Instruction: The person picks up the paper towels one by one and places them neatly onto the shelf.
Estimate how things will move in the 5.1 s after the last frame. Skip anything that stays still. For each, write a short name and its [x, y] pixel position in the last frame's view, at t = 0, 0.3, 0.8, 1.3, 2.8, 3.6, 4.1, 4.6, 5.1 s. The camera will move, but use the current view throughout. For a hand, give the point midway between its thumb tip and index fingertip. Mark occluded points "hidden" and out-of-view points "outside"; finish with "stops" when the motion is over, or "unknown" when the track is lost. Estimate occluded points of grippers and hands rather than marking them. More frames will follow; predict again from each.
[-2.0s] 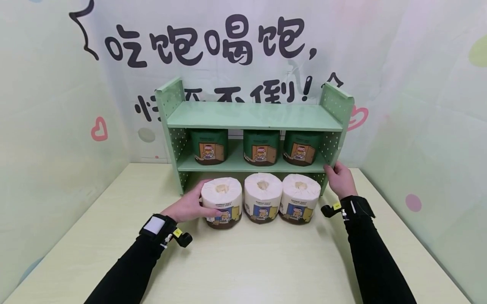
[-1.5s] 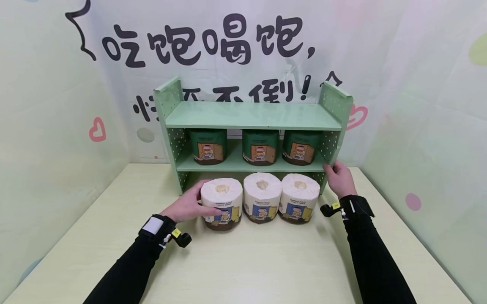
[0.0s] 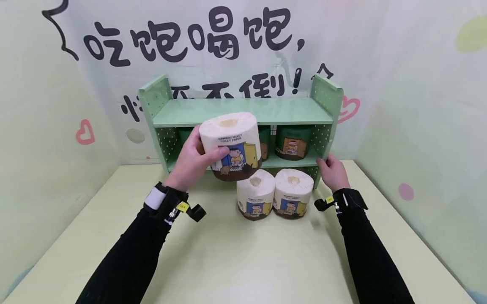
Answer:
white cartoon-wrapped paper roll: [231, 146] [233, 129] [241, 110] [253, 103] [290, 92] stops
left hand: [215, 138] [217, 120] [227, 100] [237, 94] [271, 91] [249, 110] [240, 138] [231, 165] [235, 177]

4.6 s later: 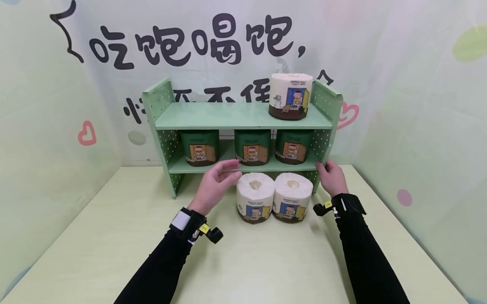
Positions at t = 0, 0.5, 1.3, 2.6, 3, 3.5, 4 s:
left hand: [232, 168] [235, 179] [240, 189] [243, 193] stops

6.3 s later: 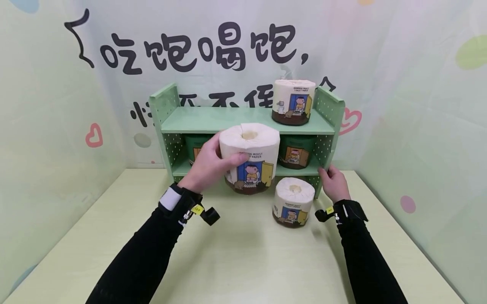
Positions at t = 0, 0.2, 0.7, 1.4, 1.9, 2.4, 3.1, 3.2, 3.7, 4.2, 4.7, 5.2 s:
white cartoon-wrapped paper roll: [250, 159] [249, 144] [244, 118] [244, 113] [245, 109] [247, 104] stops
left hand: [238, 144] [237, 130] [232, 104] [232, 100] [232, 98] [231, 97] [234, 96] [231, 94] [229, 95] [251, 129] [266, 164] [271, 188]

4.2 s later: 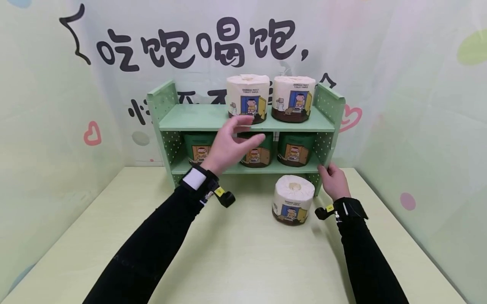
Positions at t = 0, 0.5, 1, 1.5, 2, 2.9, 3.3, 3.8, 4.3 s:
white cartoon-wrapped paper roll: [293, 200] [293, 200] [293, 200] [293, 200] [290, 202] [289, 204] [288, 205] [285, 205] [281, 206]
left hand: [250, 127] [266, 162] [271, 186] [277, 190] [274, 190] [279, 195] [279, 196] [277, 196] [273, 195]

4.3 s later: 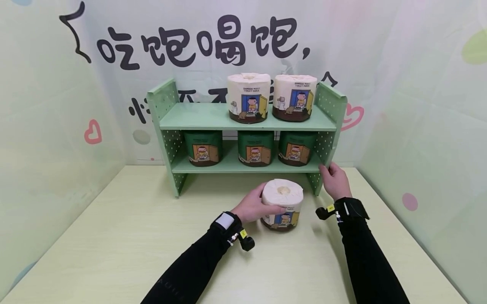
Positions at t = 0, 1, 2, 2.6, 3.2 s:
white cartoon-wrapped paper roll: [282, 205] [264, 205] [205, 132] [193, 107] [198, 101]
left hand: [273, 194] [254, 193] [194, 116] [181, 92] [180, 91]

